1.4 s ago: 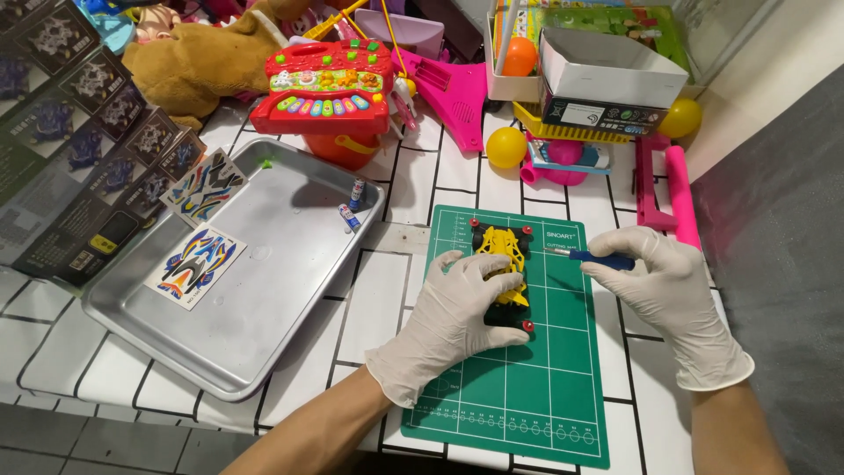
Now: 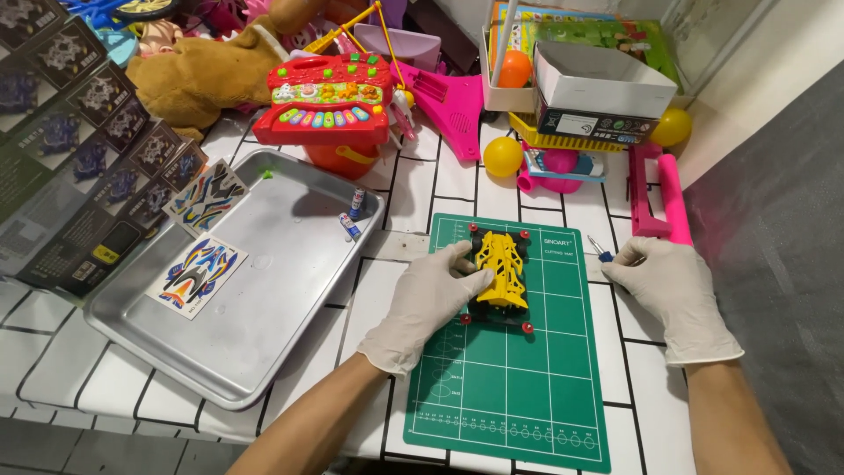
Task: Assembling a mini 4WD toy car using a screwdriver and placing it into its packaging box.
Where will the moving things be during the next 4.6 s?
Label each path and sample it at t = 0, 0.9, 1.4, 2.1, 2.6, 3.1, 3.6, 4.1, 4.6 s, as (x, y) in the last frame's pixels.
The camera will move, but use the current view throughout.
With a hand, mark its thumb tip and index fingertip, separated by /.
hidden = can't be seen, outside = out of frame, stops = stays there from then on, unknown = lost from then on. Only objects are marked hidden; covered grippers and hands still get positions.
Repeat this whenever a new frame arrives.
yellow mini 4WD toy car: (500, 273) (501, 276) (500, 282) (498, 279) (477, 259) (465, 249) (458, 243) (430, 217) (394, 202)
blue-handled screwdriver: (604, 255) (616, 268) stops
open cardboard packaging box: (600, 92) (600, 92) (600, 92) (600, 92) (600, 92) (596, 88) (594, 91) (595, 125) (523, 248)
left hand: (492, 274)/(467, 242) (492, 281)/(471, 248) (503, 280)/(470, 254) (503, 267)/(491, 272) (469, 245)/(472, 252) (456, 237)/(462, 247) (449, 231)/(455, 240) (416, 209)/(423, 211) (374, 194)/(386, 185)
right hand: (603, 268)/(619, 277) (523, 293)/(522, 284) (529, 296)/(527, 276) (518, 295)/(526, 275) (608, 207)/(624, 166) (612, 146)/(643, 72) (610, 138)/(641, 80) (614, 193)/(657, 152) (548, 327)/(577, 311)

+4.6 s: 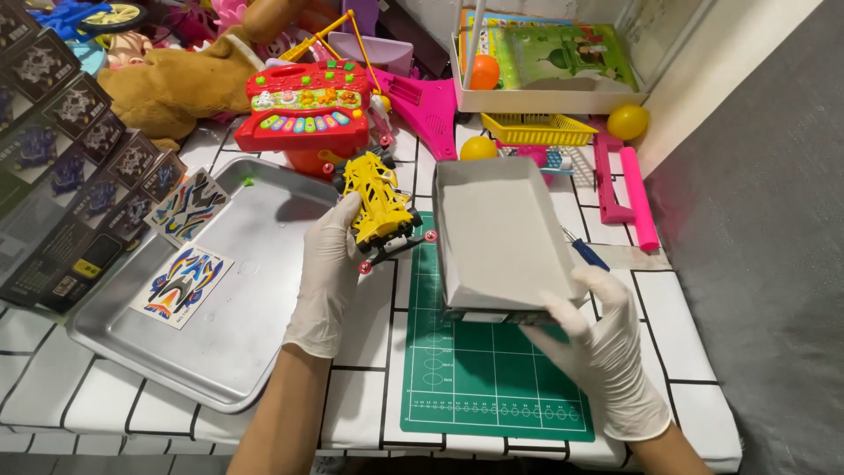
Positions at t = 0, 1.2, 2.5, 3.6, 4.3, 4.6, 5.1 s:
yellow mini 4WD toy car: (377, 202) (480, 233) (479, 249) stops
open cardboard packaging box: (501, 237) (468, 287) (470, 287) (465, 281) stops
colorful white-backed sticker sheet: (182, 285) (182, 285) (182, 285) (182, 285) (203, 289) (207, 293) (209, 296)
left hand: (357, 194)/(368, 186) (484, 222)/(468, 224) (461, 237)/(453, 246) (178, 301)/(168, 290) (190, 309)/(168, 285) (177, 300)/(174, 288) (178, 296)/(180, 287)
right hand: (529, 312)/(554, 292) (520, 240)/(521, 225) (516, 248)/(509, 230) (521, 255)/(515, 230) stops

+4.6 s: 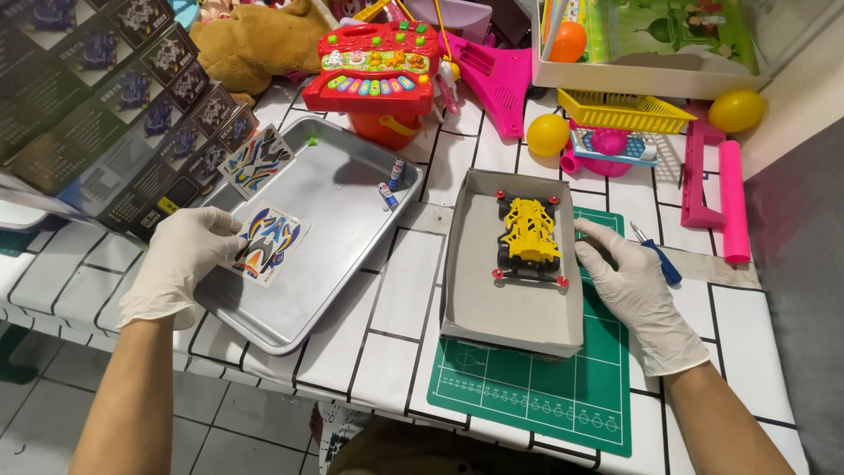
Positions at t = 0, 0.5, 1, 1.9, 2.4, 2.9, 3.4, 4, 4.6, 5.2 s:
yellow mini 4WD toy car: (530, 235) (530, 235) (530, 235) (530, 235) (530, 235) (530, 235) (530, 235) (534, 218) (535, 214) (526, 208)
open cardboard packaging box: (513, 267) (513, 267) (513, 267) (513, 267) (513, 267) (516, 262) (518, 251) (527, 249) (524, 244) (511, 224)
colorful white-backed sticker sheet: (266, 243) (268, 245) (328, 222) (517, 304) (517, 304) (517, 304) (517, 304) (530, 292) (532, 308) (513, 286)
left hand: (241, 245)/(239, 233) (242, 241)/(244, 234) (291, 217)/(304, 194) (510, 258)/(530, 236) (465, 211)/(441, 204) (466, 222)/(461, 214) (461, 214)/(457, 200) (464, 222)/(456, 196) (450, 206)/(453, 189) (451, 198)/(448, 175)
right hand: (579, 249)/(577, 219) (579, 249)/(576, 218) (577, 245)/(572, 219) (574, 247)/(571, 220) (574, 240)/(581, 225) (570, 243)/(569, 232) (577, 240)/(575, 216) (577, 241)/(573, 209) (598, 250)/(589, 220) (566, 261)/(566, 245)

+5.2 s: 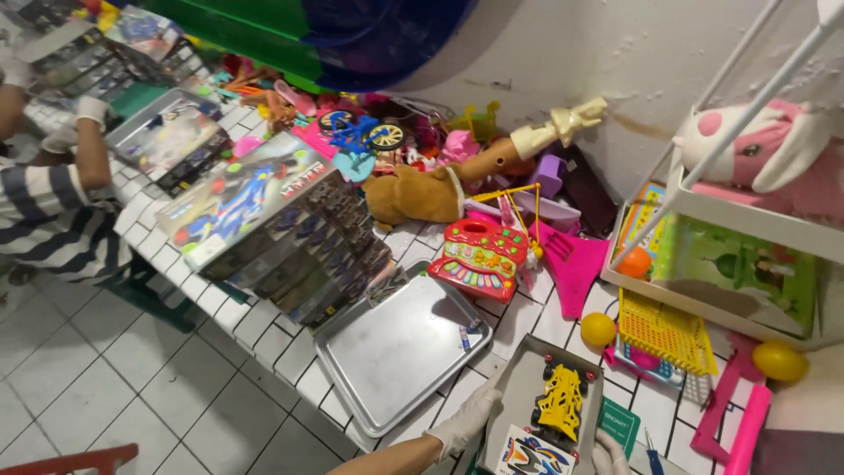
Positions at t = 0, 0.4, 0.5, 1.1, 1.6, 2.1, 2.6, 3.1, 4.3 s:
yellow mini 4WD toy car: (561, 402) (566, 400) (560, 404) (459, 470) outside outside outside outside outside
open cardboard packaging box: (545, 412) (545, 414) (537, 424) outside outside outside outside outside outside
colorful white-backed sticker sheet: (534, 455) (534, 465) (525, 474) outside outside outside outside outside outside
left hand: (501, 396)/(509, 361) (494, 384)/(509, 355) (487, 381)/(506, 351) (366, 419)/(427, 385) outside outside outside outside outside
right hand: (582, 453)/(590, 435) outside/(590, 442) outside/(590, 451) outside outside outside outside outside outside

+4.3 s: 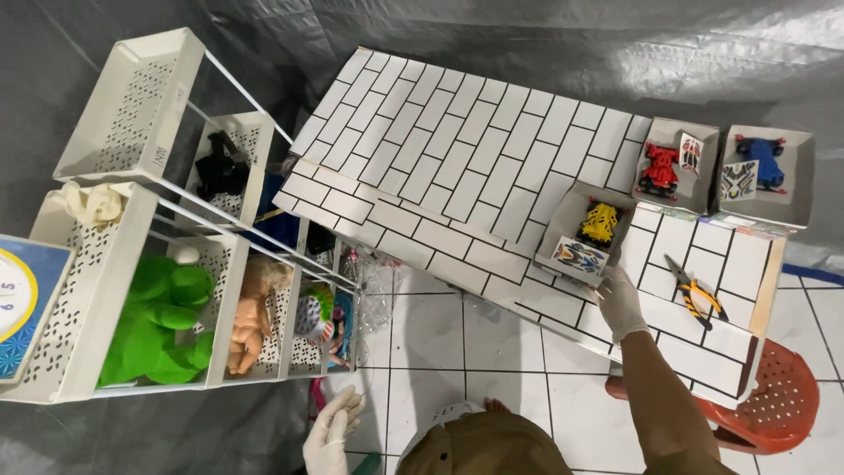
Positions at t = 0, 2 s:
right hand: (601, 280)/(598, 262) outside

